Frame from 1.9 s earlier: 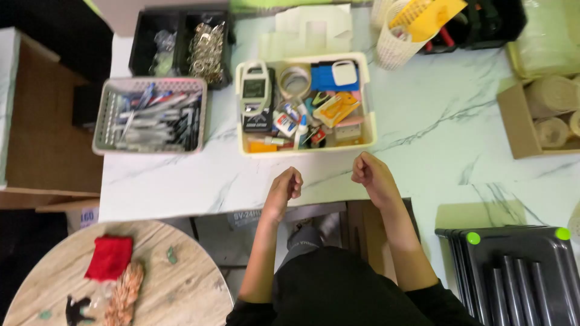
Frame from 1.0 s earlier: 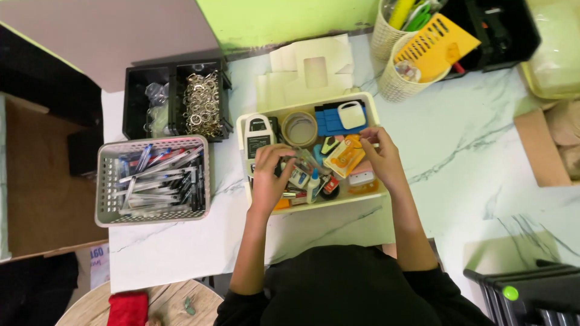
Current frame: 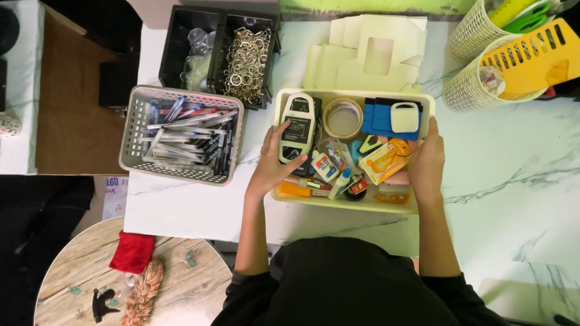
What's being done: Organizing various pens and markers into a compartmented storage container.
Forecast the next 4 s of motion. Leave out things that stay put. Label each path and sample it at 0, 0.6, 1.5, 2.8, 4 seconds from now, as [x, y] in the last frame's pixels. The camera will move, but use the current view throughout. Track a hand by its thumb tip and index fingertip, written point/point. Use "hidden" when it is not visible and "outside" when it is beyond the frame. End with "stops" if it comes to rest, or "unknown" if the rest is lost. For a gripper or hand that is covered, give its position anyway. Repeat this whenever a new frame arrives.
cream tray of craft supplies: [352, 150] [342, 166] [363, 167] [363, 167] [366, 153]
stack of flat white cardboard boxes: [368, 54] [368, 54] [394, 33] [550, 207] [516, 219]
left hand: [306, 159]/[286, 122] [315, 143]/[307, 115] [353, 69]/[331, 31] [477, 197]/[484, 143] [387, 215]/[392, 202]
right hand: [415, 140]/[434, 117] [417, 142]/[425, 125] [437, 46]/[433, 51] [568, 249]/[578, 239] [405, 218]/[421, 183]

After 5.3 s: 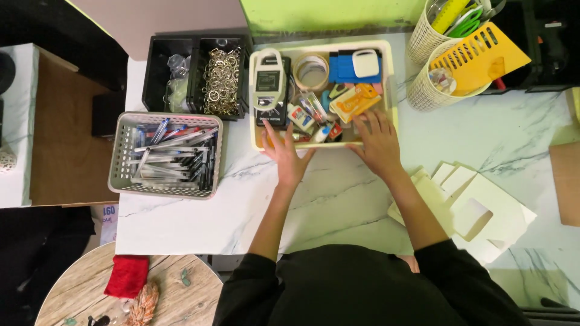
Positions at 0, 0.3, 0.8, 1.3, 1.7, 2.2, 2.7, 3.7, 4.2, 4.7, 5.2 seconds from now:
cream tray of craft supplies: [323, 94] [313, 65] [321, 62] stops
gray perforated pen basket: [167, 155] [167, 155] [167, 155] [154, 157] [185, 171] [300, 168] [360, 185] stops
left hand: [317, 150]/[292, 124] [307, 118]/[284, 93] [297, 121]/[283, 100] [214, 185]/[204, 176] [238, 204]/[237, 194] [349, 218]/[353, 194] [466, 233]/[481, 216] outside outside outside outside
right hand: [346, 145]/[355, 116] [335, 112]/[344, 82] [337, 112]/[348, 84] [263, 196]/[254, 184] [256, 187]/[253, 173] [355, 177]/[364, 156] [482, 225]/[506, 206] outside outside outside outside

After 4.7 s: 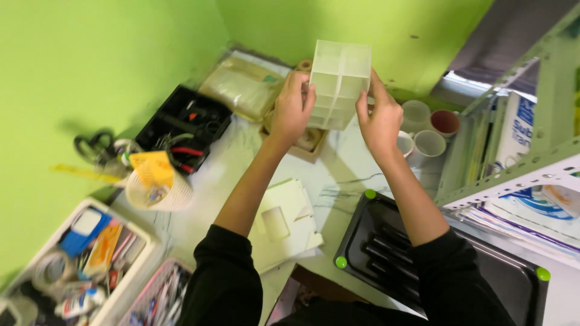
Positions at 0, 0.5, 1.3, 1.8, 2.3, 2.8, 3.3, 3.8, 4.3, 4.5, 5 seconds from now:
translucent compartment organizer: [338, 83] [210, 208] outside outside outside stops
left hand: [312, 87]/[308, 81] [183, 227]/[174, 223] outside outside outside outside outside outside outside outside outside
right hand: [362, 92]/[371, 67] [237, 204]/[223, 179] outside outside outside outside outside outside outside outside outside

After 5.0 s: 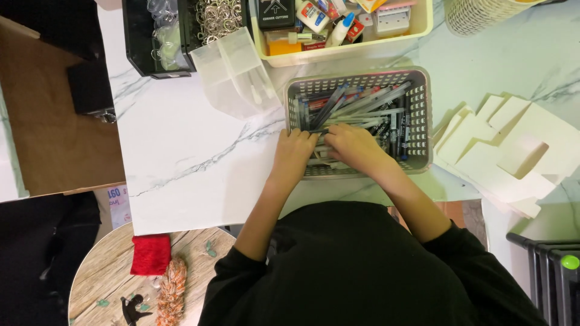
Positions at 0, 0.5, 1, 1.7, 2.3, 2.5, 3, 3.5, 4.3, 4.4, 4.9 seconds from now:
translucent white pen: hidden [305, 147] [237, 106] hidden hidden hidden hidden hidden hidden hidden hidden
translucent white pen: hidden [337, 122] [263, 100] hidden hidden hidden hidden hidden hidden hidden hidden
translucent white pen: hidden hidden hidden hidden hidden [351, 162] [250, 144] [241, 113] hidden hidden hidden
translucent white pen: hidden hidden hidden hidden [346, 144] [347, 128] [285, 110] [247, 100] hidden hidden hidden
left hand: [305, 148]/[313, 135] [308, 153]/[305, 142] [244, 127]/[241, 114] [328, 165]/[329, 152] [333, 166]/[330, 155] [335, 167]/[331, 157] [255, 164]/[241, 157] [248, 121]/[237, 106] [251, 109]/[237, 96] [251, 107]/[236, 94] [256, 111]/[240, 100]
right hand: [332, 155]/[333, 146] [333, 133]/[336, 120] [274, 108]/[266, 97] [348, 155]/[347, 145] [353, 148]/[357, 140] [351, 136]/[356, 126] [300, 126]/[309, 124] [264, 114]/[253, 102] [258, 108]/[258, 96] [257, 108]/[258, 96] [260, 112]/[246, 98]

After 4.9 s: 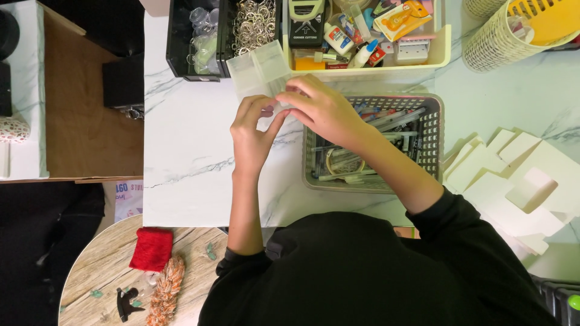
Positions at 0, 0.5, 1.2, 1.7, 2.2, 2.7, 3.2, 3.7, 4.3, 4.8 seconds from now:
left hand: [287, 112]/[274, 100] [286, 111]/[271, 102] [287, 115]/[285, 100] [291, 115]/[283, 98] [288, 116]/[284, 99] [288, 115]/[288, 96] [290, 113]/[285, 91] [314, 129]/[309, 117] [344, 157]/[343, 152] [346, 148]/[346, 134]
right hand: [291, 113]/[282, 98] [289, 114]/[279, 97] [301, 111]/[293, 104] [300, 115]/[293, 94] [298, 118]/[291, 93] [299, 109]/[303, 104] [300, 111]/[294, 96] [333, 110]/[329, 96] [358, 165]/[359, 161] [366, 143]/[366, 131]

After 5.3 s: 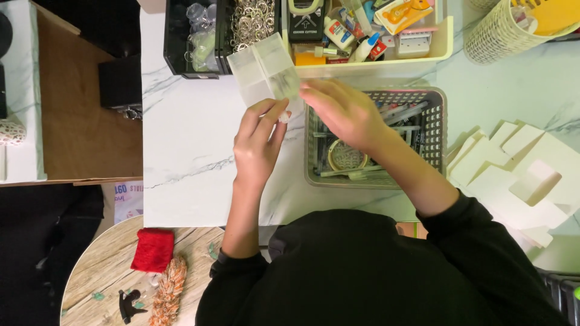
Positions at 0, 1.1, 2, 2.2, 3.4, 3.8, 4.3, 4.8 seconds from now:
translucent white pen: hidden hidden hidden hidden [301, 92] [289, 86] [287, 83] hidden
translucent white pen: hidden hidden hidden hidden [359, 98] [298, 84] [300, 85] [323, 82]
left hand: [285, 115]/[282, 101] [338, 140]/[340, 133] [339, 129]/[341, 130] [348, 131]/[344, 132] [309, 113]/[301, 92] [294, 102]/[291, 83] [290, 92]/[286, 80] [298, 93]/[295, 79]
right hand: [312, 102]/[305, 87] [350, 135]/[352, 130] [388, 144]/[385, 137] [383, 141]/[382, 132] [364, 105]/[372, 96] [308, 102]/[302, 86] [297, 91]/[302, 81] [324, 93]/[323, 76]

